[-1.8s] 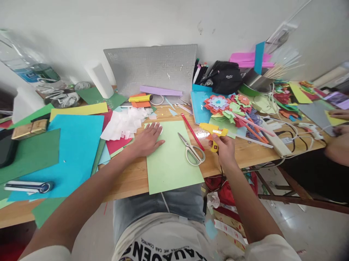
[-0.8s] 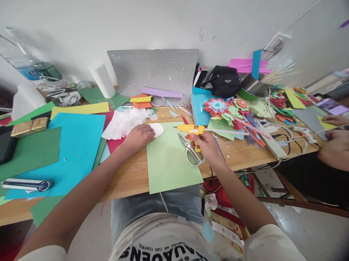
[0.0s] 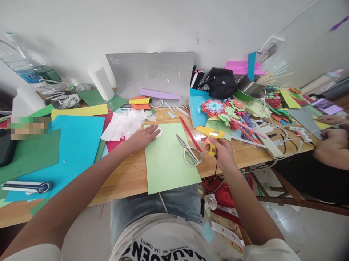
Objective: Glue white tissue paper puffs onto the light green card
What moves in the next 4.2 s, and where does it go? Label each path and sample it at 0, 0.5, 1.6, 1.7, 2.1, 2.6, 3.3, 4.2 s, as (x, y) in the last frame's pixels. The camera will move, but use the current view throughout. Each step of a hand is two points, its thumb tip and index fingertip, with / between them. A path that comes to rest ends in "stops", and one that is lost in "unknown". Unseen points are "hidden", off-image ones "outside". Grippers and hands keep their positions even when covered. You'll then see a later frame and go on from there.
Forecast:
yellow hot glue gun: (212, 134) (217, 140) (182, 132) (182, 129) (210, 132) (214, 138) stops
left hand: (155, 137)/(160, 130) (159, 148)/(157, 135) (158, 145)/(155, 131) (155, 142)/(154, 130) (156, 146)/(154, 133) (156, 145)/(154, 131) (106, 120)/(101, 118) (113, 128)/(108, 126)
right hand: (210, 136)/(210, 141) (215, 143)/(212, 144) (181, 137)/(180, 139) (181, 133)/(179, 136) (210, 136)/(209, 141) (212, 142)/(212, 145) (221, 152)/(223, 148) (218, 167)/(217, 166)

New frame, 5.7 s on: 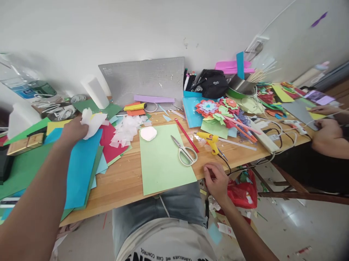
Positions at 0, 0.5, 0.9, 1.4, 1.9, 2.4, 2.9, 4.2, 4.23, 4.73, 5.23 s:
white tissue roll: (96, 91) (96, 91) (96, 91) (96, 91) (84, 67) (161, 160) (154, 172) (123, 187) (122, 188) (121, 183) (112, 183)
long white tissue sheet: hidden hidden hidden hidden hidden hidden hidden (162, 166) (165, 164) (159, 172) (168, 162)
left hand: (88, 124)/(84, 120) (100, 128)/(91, 122) (13, 131)/(14, 126) (82, 100)/(65, 93) (96, 75)/(71, 59) (158, 155)/(152, 146) (138, 168)/(148, 160) (118, 174)/(126, 170) (116, 174)/(125, 170) (119, 174)/(122, 166) (118, 174)/(115, 166)
right hand: (205, 169)/(203, 169) (204, 170)/(203, 170) (204, 170)/(203, 169) (203, 170)/(202, 169) (205, 171)/(203, 170) (168, 160)/(164, 157) (167, 165)/(160, 165) (144, 204)/(145, 150) (140, 212)/(139, 153) (157, 173)/(150, 174) (168, 163)/(166, 162)

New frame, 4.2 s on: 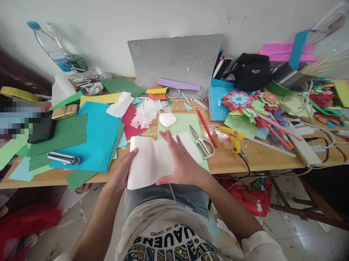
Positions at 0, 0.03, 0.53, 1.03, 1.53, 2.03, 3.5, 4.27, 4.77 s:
white tissue roll: (141, 162) (140, 163) (140, 158) (133, 156) (131, 158) (133, 156) (163, 150) (111, 79) (120, 90)
long white tissue sheet: (183, 151) (185, 149) (176, 157) (185, 150) (184, 152) (190, 148) (190, 146) (195, 131) (186, 157)
left hand: (139, 150)/(144, 149) (137, 149)/(143, 148) (140, 150)/(142, 144) (139, 150)/(136, 143) (135, 151)/(134, 141) (132, 149)/(137, 141) (165, 145)/(165, 141) (112, 76)/(97, 71) (120, 78)/(113, 89)
right hand: (159, 181)/(168, 132) (155, 187)/(162, 134) (173, 157)/(167, 157) (186, 150)/(182, 149) (189, 155)/(178, 151) (201, 138)/(189, 142) (202, 128)/(199, 138) (208, 131)/(205, 125) (194, 171)/(194, 161)

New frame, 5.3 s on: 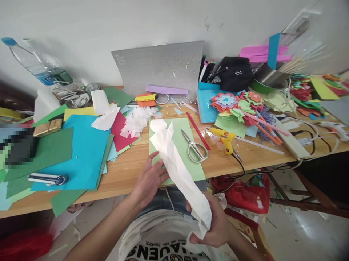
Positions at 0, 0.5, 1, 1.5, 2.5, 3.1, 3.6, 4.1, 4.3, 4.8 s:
long white tissue sheet: (176, 167) (174, 169) (173, 177) (174, 179) (171, 168) (172, 165) (168, 162) (171, 157) (169, 159) (169, 164)
left hand: (163, 157)/(161, 151) (168, 171)/(164, 149) (162, 156)/(160, 147) (160, 153)/(155, 154) (165, 151)/(163, 146) (161, 156)/(160, 151) (158, 125)/(156, 133) unknown

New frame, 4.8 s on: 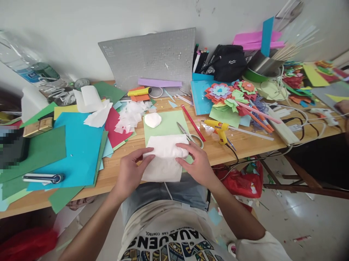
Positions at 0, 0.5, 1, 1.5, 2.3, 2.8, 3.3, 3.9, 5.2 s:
long white tissue sheet: (164, 157) (165, 147) (166, 139) (168, 150) (166, 155) (168, 154) (172, 154) (169, 157) (174, 158)
left hand: (154, 156)/(153, 151) (156, 139)/(155, 139) (157, 147)/(155, 142) (158, 145)/(160, 143) (164, 148)/(169, 141) (162, 147)/(163, 147) (166, 147)/(165, 148) (166, 142)/(169, 138) (162, 148)/(164, 149)
right hand: (177, 159)/(176, 145) (180, 139)/(178, 139) (183, 135)/(183, 134) (177, 139)/(176, 140) (170, 147)/(167, 144) (178, 140)/(175, 135) (178, 136)/(177, 136) (175, 144)/(173, 142) (181, 155)/(187, 152)

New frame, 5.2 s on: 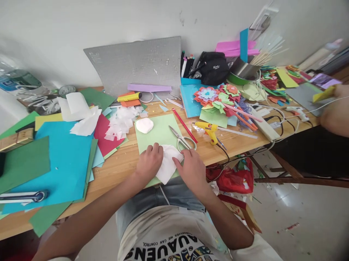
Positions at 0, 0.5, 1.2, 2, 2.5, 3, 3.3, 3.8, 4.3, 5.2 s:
long white tissue sheet: (167, 162) (164, 162) (165, 155) (163, 155) (162, 156) (168, 154) (168, 148) (166, 146) (160, 150) (165, 150)
left hand: (155, 152)/(158, 154) (151, 153)/(153, 154) (157, 151)/(159, 149) (158, 144)/(159, 143) (157, 153)/(162, 145) (160, 153)/(164, 147) (160, 150)/(158, 148) (160, 154)/(159, 150) (159, 154)/(161, 148) (159, 150)/(161, 152)
right hand: (174, 158)/(180, 154) (170, 152)/(172, 148) (167, 142)/(161, 143) (167, 142)/(165, 142) (163, 147)/(162, 150) (177, 145)/(176, 143) (175, 149)/(180, 145) (175, 142)/(175, 133) (166, 150)/(157, 149) (170, 155)/(162, 151)

